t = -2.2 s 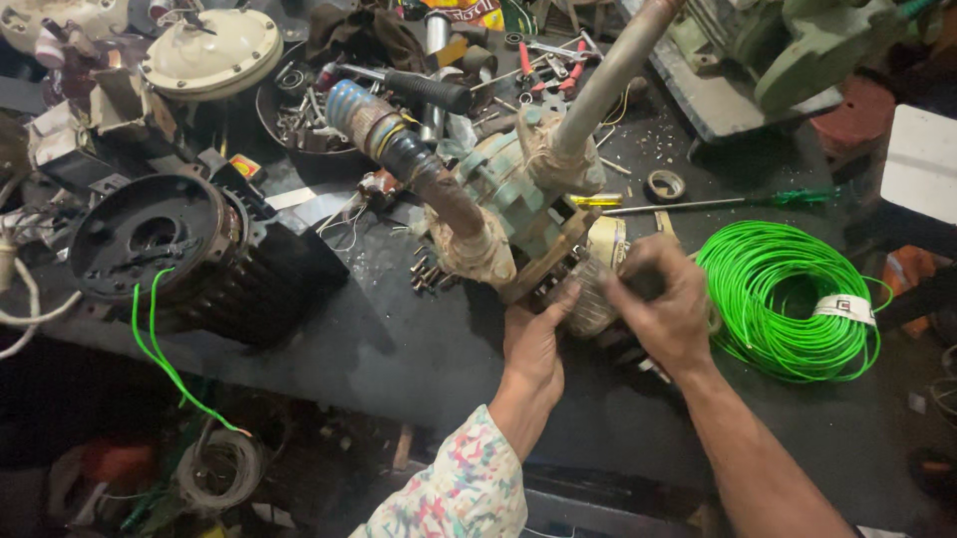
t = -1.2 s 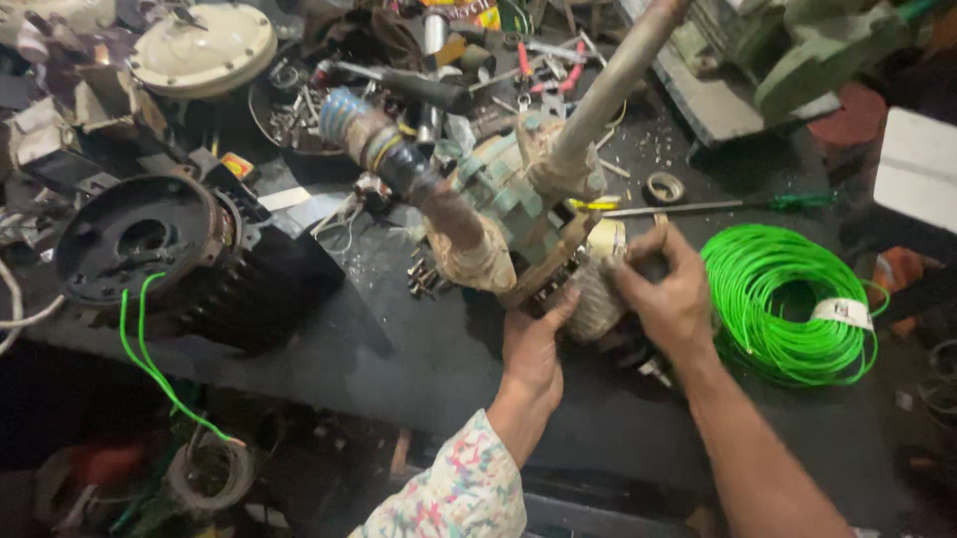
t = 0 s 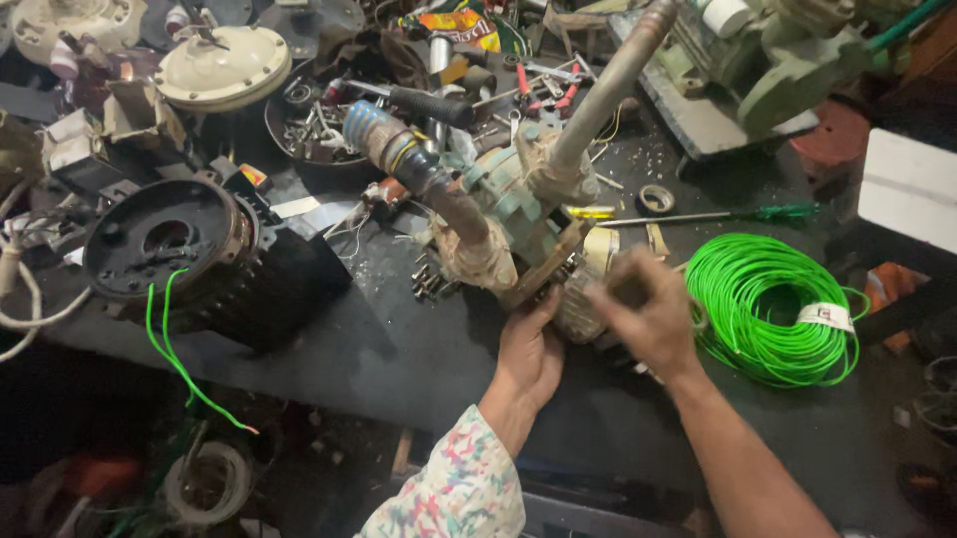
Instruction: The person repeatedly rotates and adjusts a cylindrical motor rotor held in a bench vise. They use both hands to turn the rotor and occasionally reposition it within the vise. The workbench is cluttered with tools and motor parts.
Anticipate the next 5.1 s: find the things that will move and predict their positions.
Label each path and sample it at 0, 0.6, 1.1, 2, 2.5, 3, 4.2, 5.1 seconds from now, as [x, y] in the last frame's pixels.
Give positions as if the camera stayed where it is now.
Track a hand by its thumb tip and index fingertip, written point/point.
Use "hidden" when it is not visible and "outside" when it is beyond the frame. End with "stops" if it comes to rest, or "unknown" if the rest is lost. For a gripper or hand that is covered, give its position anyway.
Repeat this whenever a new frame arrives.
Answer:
small dark piece of sandpaper: [627, 291] [620, 303] [621, 290] [617, 287] [604, 302] [604, 304] [633, 306] [609, 336]
right hand: [590, 291]/[617, 287] [582, 296]/[609, 290] [579, 293]/[607, 287] [580, 283]/[607, 281] [566, 299]/[591, 290] [571, 304]/[595, 296] [608, 296]/[619, 287] [574, 328]/[594, 309]

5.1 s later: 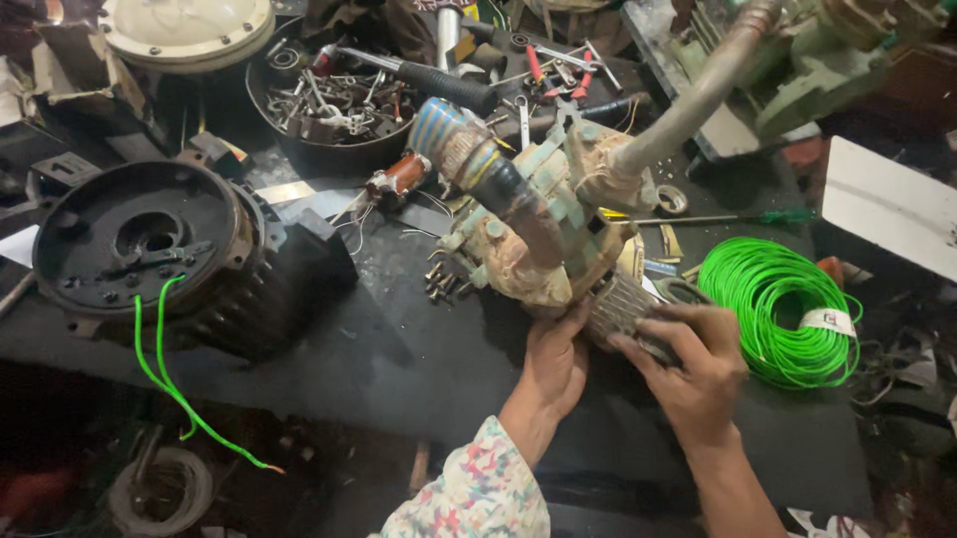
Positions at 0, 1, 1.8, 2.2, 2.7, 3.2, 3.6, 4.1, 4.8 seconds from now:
small dark piece of sandpaper: [658, 348] [646, 345] [649, 353] [646, 346] [643, 342] [631, 327] [631, 325] [644, 340] [658, 337]

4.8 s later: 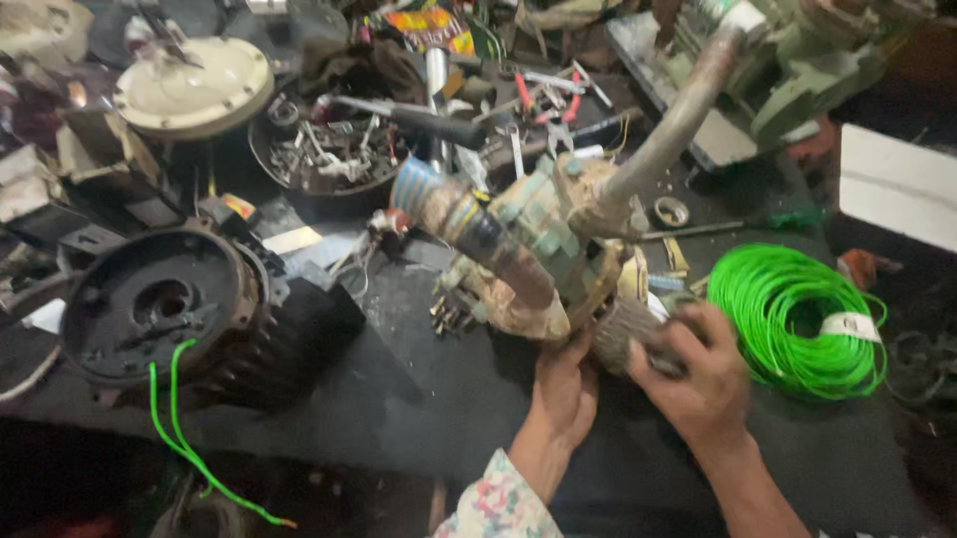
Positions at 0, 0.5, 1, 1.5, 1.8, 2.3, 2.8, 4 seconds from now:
small dark piece of sandpaper: [662, 356] [653, 343] [658, 357] [648, 339] [651, 339] [743, 379] [713, 382] [662, 372]
right hand: [632, 345]/[655, 336] [631, 342]/[654, 338] [618, 336]/[646, 329] [623, 339]/[644, 321] [628, 342]/[651, 333] [705, 372]/[736, 353] [682, 374]/[697, 351] [631, 363]/[647, 348]

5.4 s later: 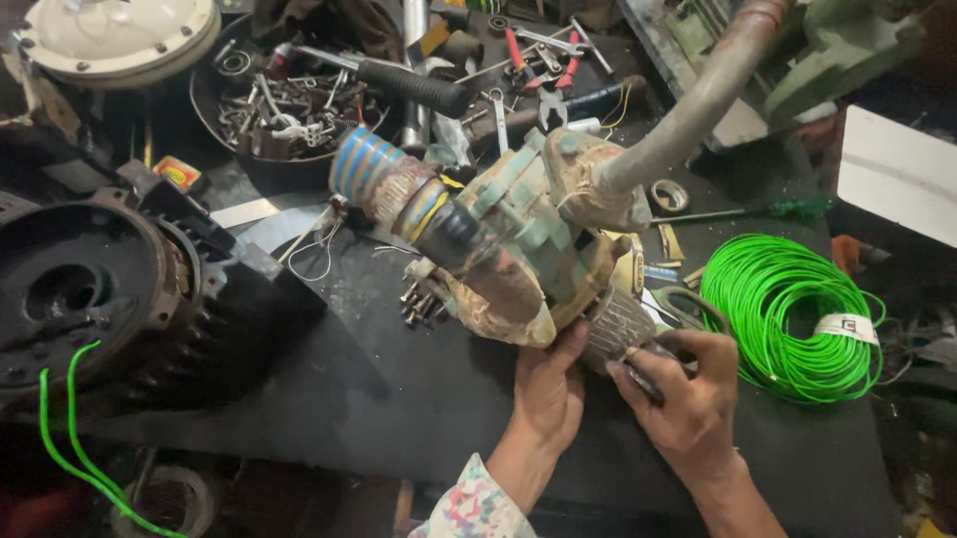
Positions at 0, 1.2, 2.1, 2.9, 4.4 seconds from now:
small dark piece of sandpaper: [646, 375] [637, 371] [643, 380] [628, 364] [636, 352]
right hand: [613, 357]/[633, 342] [603, 364]/[621, 351] [606, 366]/[624, 353] [600, 367]/[616, 353] [612, 364]/[631, 349]

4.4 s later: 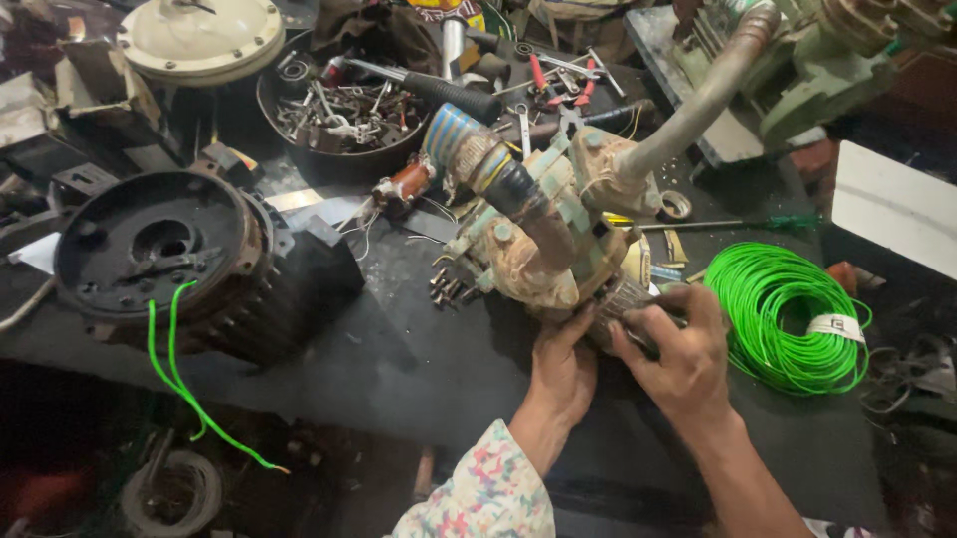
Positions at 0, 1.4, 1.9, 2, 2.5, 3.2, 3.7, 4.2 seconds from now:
small dark piece of sandpaper: [643, 332] [665, 334] [640, 294] [654, 285] [727, 333] [672, 299] [665, 279] [672, 283]
left hand: [588, 313]/[580, 281] [585, 310]/[570, 274] [582, 313]/[567, 280] [583, 310]/[570, 274] [583, 308]/[560, 275] [589, 309]/[571, 273] [587, 309]/[583, 278] [592, 308]/[569, 270]
right hand: [620, 343]/[638, 329] [624, 313]/[646, 301] [615, 303]/[625, 274] [625, 293]/[642, 278] [693, 326]/[717, 309] [653, 286]/[657, 284] [630, 282]/[642, 268] [638, 275]/[661, 280]

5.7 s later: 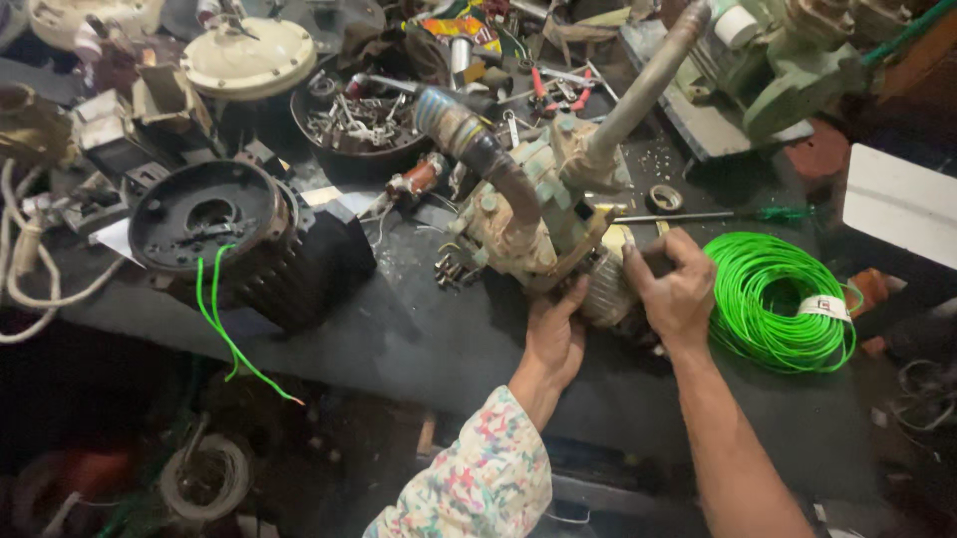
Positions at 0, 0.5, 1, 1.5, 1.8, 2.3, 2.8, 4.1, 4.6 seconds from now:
small dark piece of sandpaper: [656, 263] [655, 267] [656, 271] [656, 275] [651, 285] [654, 281] [660, 266] [650, 278] [656, 270]

